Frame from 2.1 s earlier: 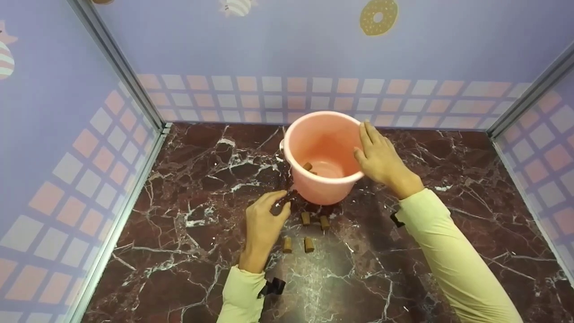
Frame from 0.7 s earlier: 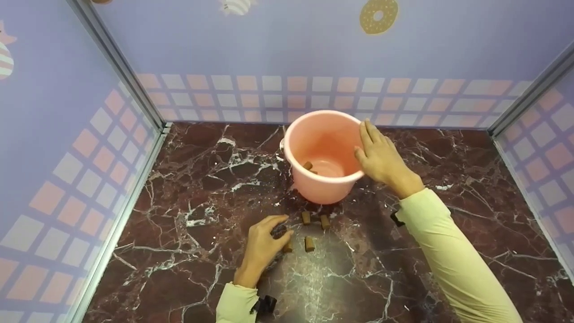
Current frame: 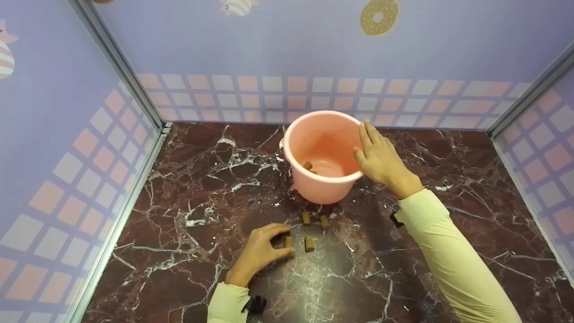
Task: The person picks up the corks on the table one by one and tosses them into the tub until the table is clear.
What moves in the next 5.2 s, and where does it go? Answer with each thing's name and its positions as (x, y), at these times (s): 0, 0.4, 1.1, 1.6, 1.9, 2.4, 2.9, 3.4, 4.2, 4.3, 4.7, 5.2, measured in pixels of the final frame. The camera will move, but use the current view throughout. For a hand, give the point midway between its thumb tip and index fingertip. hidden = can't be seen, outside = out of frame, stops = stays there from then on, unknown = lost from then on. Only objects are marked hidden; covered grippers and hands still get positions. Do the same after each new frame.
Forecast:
brown cork: (288, 242) (288, 242) (288, 242) (288, 241) (288, 239) (289, 232) (289, 223) (292, 214) (289, 192) (290, 191) (293, 180) (303, 167)
left hand: (289, 234) (288, 239) (288, 236) (288, 235) (288, 234) (288, 227) (288, 218) (291, 210) (288, 189) (289, 186) (292, 176) (302, 164)

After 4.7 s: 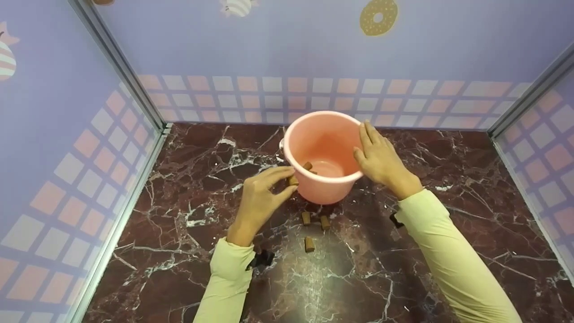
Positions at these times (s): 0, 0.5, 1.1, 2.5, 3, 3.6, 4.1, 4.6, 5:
brown cork: (293, 180) (302, 168) (308, 162) hidden hidden hidden hidden hidden hidden
left hand: (292, 176) (302, 164) (308, 157) (311, 153) (309, 159) (302, 168) (297, 176) (296, 183) (297, 187)

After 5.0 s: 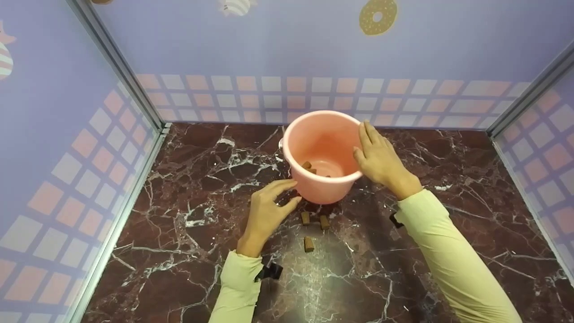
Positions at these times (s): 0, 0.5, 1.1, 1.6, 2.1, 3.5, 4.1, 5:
left hand: (296, 187) (299, 192) (302, 198) (303, 202) (305, 205) (306, 211) stops

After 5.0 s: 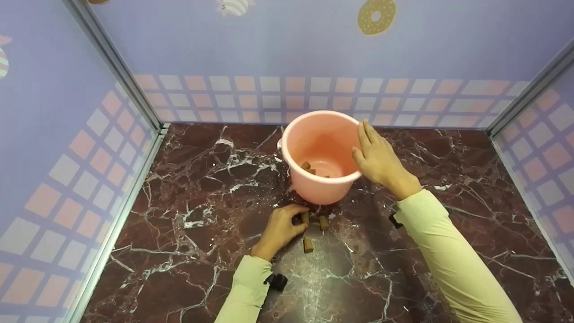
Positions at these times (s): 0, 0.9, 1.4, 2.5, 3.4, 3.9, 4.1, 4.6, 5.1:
brown cork: (305, 217) (302, 215) (299, 212) (291, 197) (287, 183) (290, 171) (292, 167) (299, 164) (304, 160)
left hand: (304, 213) (301, 211) (298, 207) (290, 192) (286, 178) (289, 166) (292, 163) (299, 159) (303, 156)

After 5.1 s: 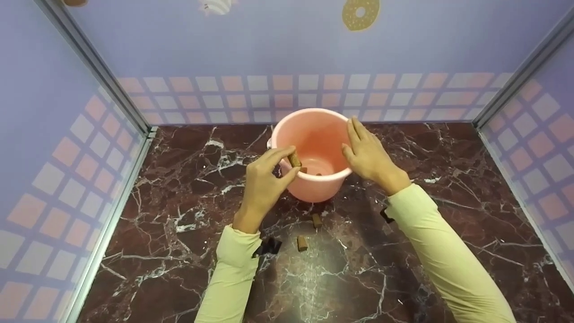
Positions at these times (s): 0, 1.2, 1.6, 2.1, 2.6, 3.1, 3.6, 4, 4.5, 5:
left hand: (293, 155) (298, 152) (298, 151) (298, 151) (295, 152) (292, 158) (290, 167) (289, 175) (288, 185) (294, 199)

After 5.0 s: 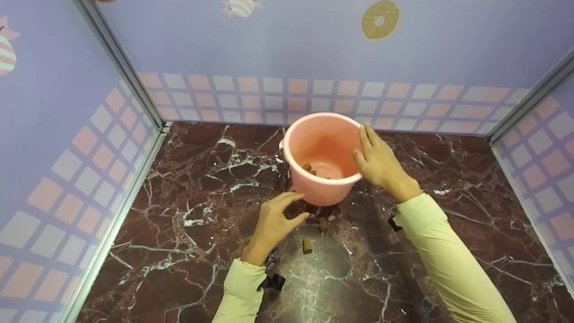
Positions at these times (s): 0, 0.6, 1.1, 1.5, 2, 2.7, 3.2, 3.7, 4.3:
left hand: (303, 201) (305, 212) (305, 218) (305, 221) (307, 229) (306, 237) stops

